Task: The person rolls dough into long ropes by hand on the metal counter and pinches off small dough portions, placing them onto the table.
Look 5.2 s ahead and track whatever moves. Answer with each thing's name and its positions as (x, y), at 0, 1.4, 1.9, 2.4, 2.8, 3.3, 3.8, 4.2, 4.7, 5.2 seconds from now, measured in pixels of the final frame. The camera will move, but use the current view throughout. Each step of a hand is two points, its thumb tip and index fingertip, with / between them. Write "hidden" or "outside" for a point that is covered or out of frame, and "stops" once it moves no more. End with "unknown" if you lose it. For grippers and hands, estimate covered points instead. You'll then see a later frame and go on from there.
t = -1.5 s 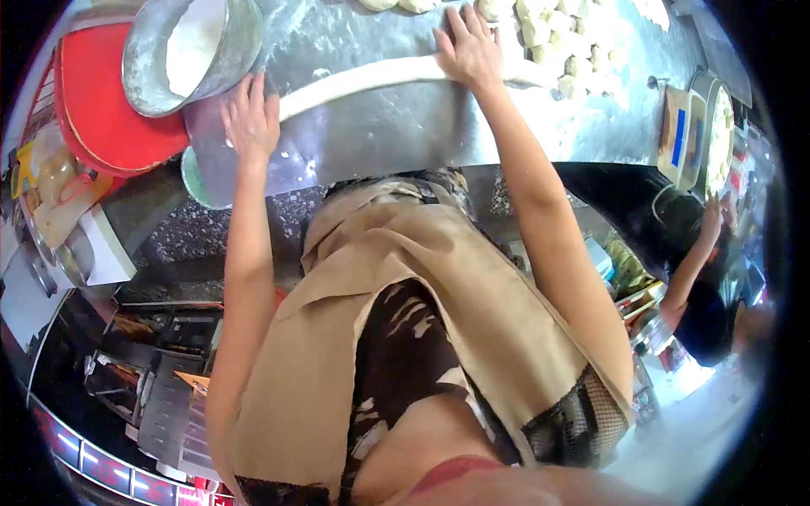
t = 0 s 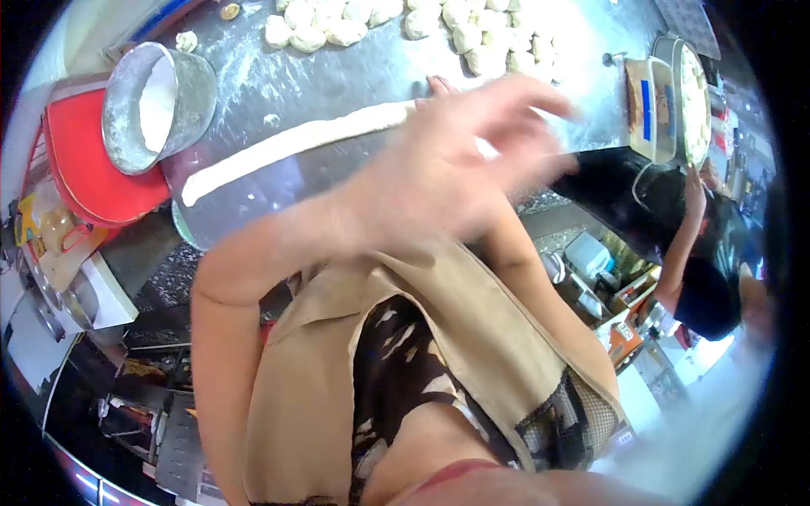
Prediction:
long dough rope: (332, 129) (323, 137) (321, 138) (289, 147) (286, 144) (278, 147) (285, 154) (304, 148) (289, 158) (286, 148)
left hand: (527, 145)/(539, 123) (435, 139)/(427, 113) (428, 122)/(424, 110) (407, 103)/(393, 92) (403, 124)/(392, 97) (387, 118)/(377, 106) (395, 135)/(380, 112) (402, 138)/(399, 121) (381, 112)/(371, 108) (381, 132)/(373, 103)
right hand: (416, 109)/(426, 83) (432, 131)/(433, 108) (417, 105)/(428, 101) (415, 106)/(430, 72) (390, 112)/(395, 93) (368, 80)/(380, 78) (364, 138)/(366, 109) (385, 127)/(396, 110) (428, 116)/(446, 78) (360, 127)/(369, 99)

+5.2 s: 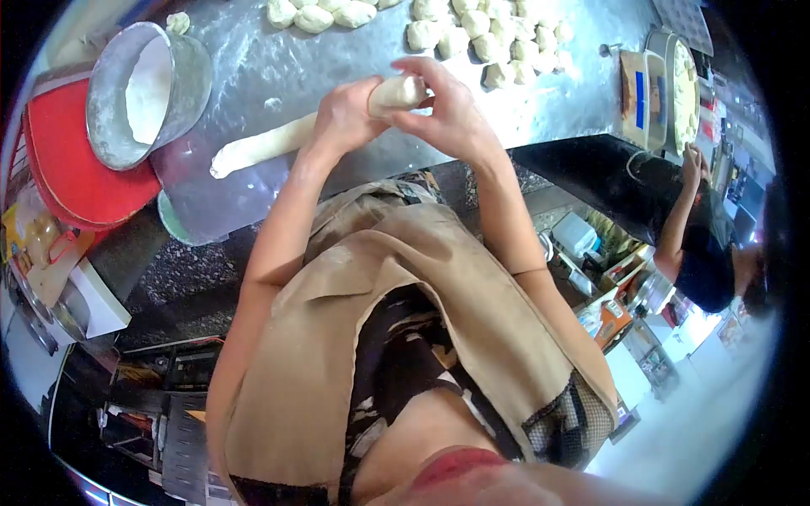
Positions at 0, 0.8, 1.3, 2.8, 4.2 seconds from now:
long dough rope: (299, 133) (298, 136) (281, 137) (345, 119) (277, 148)
left hand: (397, 116)/(389, 87) (392, 118)/(377, 96) (367, 110)/(357, 98) (377, 124)/(367, 110) (289, 130)/(280, 124)
right hand: (385, 111)/(393, 83) (359, 119)/(364, 96) (340, 74)/(357, 63) (366, 136)/(367, 95) (312, 87)/(327, 21)

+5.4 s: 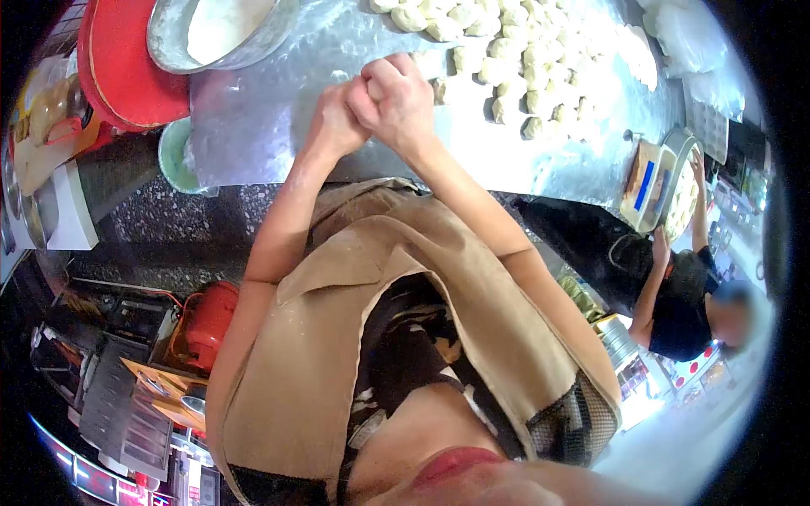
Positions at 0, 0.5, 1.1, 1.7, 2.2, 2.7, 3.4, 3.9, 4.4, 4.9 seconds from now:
long dough rope: (372, 91) (316, 113) (358, 118) (286, 141) (287, 127) (103, 410) (316, 106) (319, 106) (339, 106) (455, 127)
small dough portion: hidden hidden hidden (390, 14) (388, 24) (386, 35) stops
left hand: (377, 106)/(374, 92) (340, 104)/(344, 89) (377, 123)/(371, 105) (308, 121)/(302, 121) (283, 101)/(284, 107) (127, 257)/(131, 253) (332, 66)/(336, 70) (324, 69)/(329, 66) (337, 66)/(348, 58) (461, 150)/(457, 117)
right hand: (358, 79)/(368, 75) (346, 119)/(347, 66) (360, 110)/(369, 89) (353, 34)/outside (238, 58)/(233, 51) outside (622, 131)/(624, 124) (479, 56)/(467, 45) (472, 21)/outside (448, 128)/(454, 113)

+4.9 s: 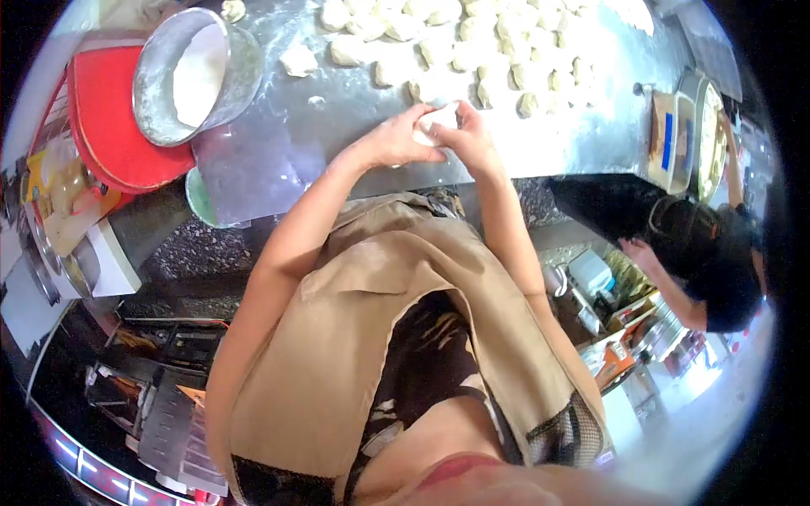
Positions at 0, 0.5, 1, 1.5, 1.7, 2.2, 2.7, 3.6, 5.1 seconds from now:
long dough rope: (434, 125) (494, 132) (518, 146) (484, 136) (450, 139) (410, 129) hidden hidden hidden
small round yellow-brown food piece: outside outside outside outside outside outside outside outside (170, 457)
small dough portion: hidden hidden hidden hidden (500, 102) (463, 87) (463, 87) hidden hidden
left hand: (441, 148)/(437, 113) (495, 149)/(497, 130) (511, 165)/(509, 153) (476, 155)/(474, 145) (461, 149)/(465, 146) (372, 85)/(417, 93) (381, 121)/(384, 108) (258, 121)/(257, 114) (255, 123)/(250, 117)
right hand: (425, 128)/(432, 111) (499, 130)/(510, 123) (513, 136)/(522, 137) (477, 121)/(483, 122) (490, 100)/(504, 99) (403, 123)/(409, 103) (379, 111)/(389, 106) (281, 43)/(280, 28) (172, 465)/(159, 438)

